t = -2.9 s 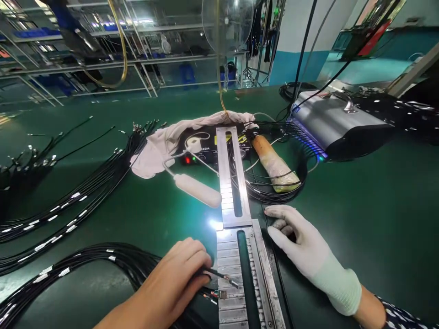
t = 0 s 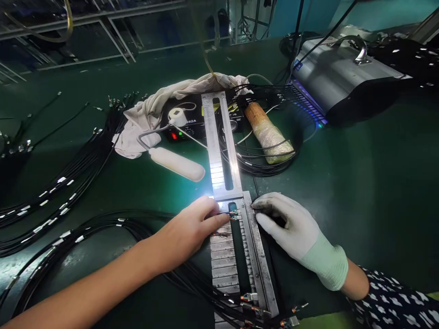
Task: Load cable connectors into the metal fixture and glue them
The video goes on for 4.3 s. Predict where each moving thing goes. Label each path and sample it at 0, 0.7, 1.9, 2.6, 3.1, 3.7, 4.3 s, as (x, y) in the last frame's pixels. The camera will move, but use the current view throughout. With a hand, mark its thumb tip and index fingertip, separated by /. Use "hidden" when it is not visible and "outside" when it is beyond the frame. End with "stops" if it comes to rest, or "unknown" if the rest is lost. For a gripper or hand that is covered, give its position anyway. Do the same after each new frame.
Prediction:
black cable with connector: (226, 218) (222, 220) (214, 220) stops
black cable with connector: hidden hidden (225, 222) (214, 228) stops
black cable with connector: hidden hidden hidden hidden (210, 260) (226, 257) (217, 259)
left hand: (221, 223)/(231, 219) (204, 232)/(226, 220) (214, 238)/(228, 228) (191, 264)/(200, 250) (149, 293)/(161, 287) (226, 260)/(226, 265) (206, 265)/(217, 262)
right hand: (262, 213)/(255, 209) (261, 214)/(255, 211) (261, 219)/(256, 214) (263, 219)/(256, 216) (264, 223)/(258, 220) (253, 249)/(248, 250) (267, 229)/(262, 215)

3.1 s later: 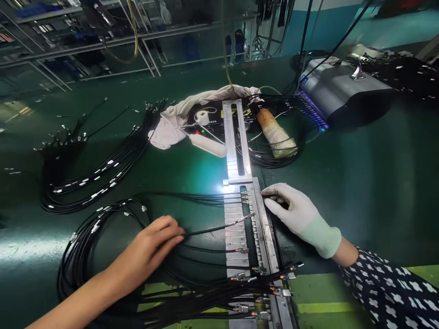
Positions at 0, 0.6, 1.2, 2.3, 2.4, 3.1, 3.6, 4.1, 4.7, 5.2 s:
black cable with connector: (223, 227) (236, 222) (229, 223) (231, 203) stops
black cable with connector: hidden hidden hidden (228, 249) (228, 249) (230, 212) (233, 207) (234, 207) (230, 207) (230, 207)
black cable with connector: hidden hidden hidden hidden hidden hidden hidden hidden (227, 256) (230, 218)
left hand: (178, 240)/(185, 240) (236, 224)/(236, 229) (220, 227)/(229, 226) (209, 219)/(228, 207) (210, 222)/(228, 208) (215, 221)/(230, 213) (218, 218)/(231, 213) (211, 221)/(230, 212) (212, 257)/(225, 258) (206, 222)/(230, 217)
right hand: (268, 201)/(263, 198) (258, 219)/(254, 219) (270, 203)/(266, 192) (266, 201)/(261, 196) (266, 200)/(261, 197) (267, 205)/(262, 201) (266, 204)/(262, 202) (267, 203)/(262, 201) (270, 212)/(265, 209) (269, 210)/(265, 209)

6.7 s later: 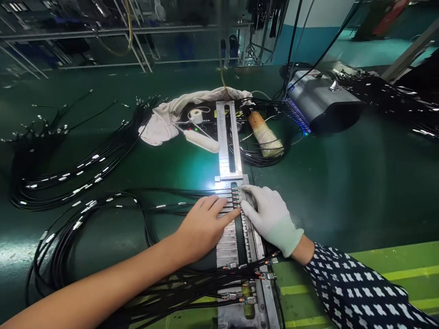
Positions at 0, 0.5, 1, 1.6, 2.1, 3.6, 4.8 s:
black cable with connector: hidden hidden (215, 215) (216, 203) (217, 199) stops
black cable with connector: hidden hidden (216, 235) (216, 235) (216, 235) (219, 206) (217, 204)
left hand: (221, 219)/(237, 210) (185, 249)/(191, 246) (186, 224)/(194, 224) (205, 207)/(215, 203) (207, 203)/(217, 197) (208, 210)/(218, 206) (194, 218)/(206, 213)
right hand: (244, 201)/(242, 190) (241, 187)/(241, 178) (264, 272)/(256, 264) (259, 188)/(254, 192) (258, 189)/(253, 193) (256, 192)/(251, 195) (258, 199)/(254, 202)

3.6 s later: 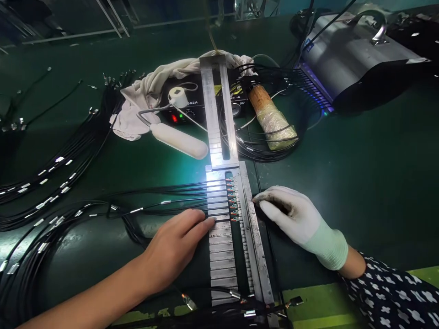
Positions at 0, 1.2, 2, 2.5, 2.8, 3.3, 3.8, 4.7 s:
black cable with connector: hidden (204, 235) (220, 228) (215, 221) stops
black cable with connector: hidden hidden hidden (213, 286) (205, 267) (197, 249) (195, 250) (220, 227)
left hand: (201, 229)/(213, 222) (183, 242)/(198, 237) (202, 245)/(220, 230) (206, 289)/(214, 272) (183, 281)/(189, 281) (188, 266)/(189, 261) (167, 283)/(170, 268) (207, 234)/(225, 228)
right hand: (262, 203)/(255, 205) (265, 212)/(259, 214) (265, 211)/(259, 213) (242, 210)/(239, 195) (252, 219)/(248, 204) (258, 230)/(250, 224) (257, 226)/(250, 225) (256, 224)/(251, 225)

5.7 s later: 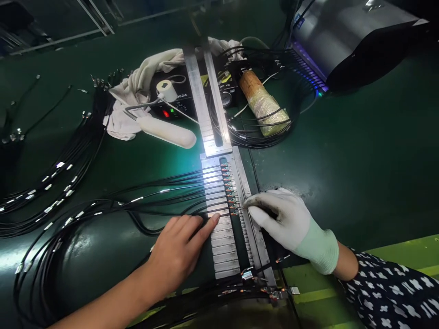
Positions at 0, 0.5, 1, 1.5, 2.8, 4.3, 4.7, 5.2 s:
black cable with connector: hidden hidden hidden hidden hidden (215, 254) (215, 236) (218, 230)
bundle of black cables: (41, 260) (41, 260) (55, 295) (53, 272) (37, 262) stops
left hand: (199, 233)/(216, 217) (212, 251)/(224, 228) (155, 293)/(158, 282) (112, 282)/(123, 284) (210, 230)/(218, 223) (169, 275)/(177, 260) (199, 250)/(215, 244) (196, 242)/(218, 233)
right hand: (251, 208)/(248, 210) (255, 213)/(249, 209) (255, 210)/(251, 205) (254, 210)/(249, 209) (263, 204)/(255, 195) (261, 211)/(254, 205) stops

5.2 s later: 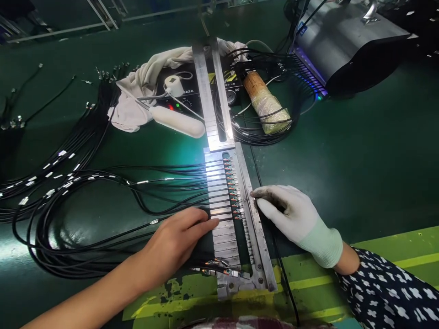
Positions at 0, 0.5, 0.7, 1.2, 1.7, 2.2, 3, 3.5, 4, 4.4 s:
black cable with connector: hidden hidden (202, 265) (226, 228) (226, 227) (218, 234) stops
black cable with connector: hidden hidden hidden hidden hidden (199, 266) (217, 239) (218, 235) (220, 234) (229, 233)
left hand: (197, 230)/(219, 223) (200, 255)/(211, 247) (199, 256)/(204, 260) (215, 236)/(232, 226) (206, 241)/(228, 226) (192, 270)/(200, 268) (201, 250)/(218, 242) (184, 246)/(216, 235) (193, 248)/(218, 234) (224, 239)/(242, 231)
right hand: (260, 201)/(254, 198) (262, 204)/(255, 202) (260, 203)/(254, 203) (260, 202)/(253, 201) (258, 201)/(252, 200) (260, 216)/(253, 213) stops

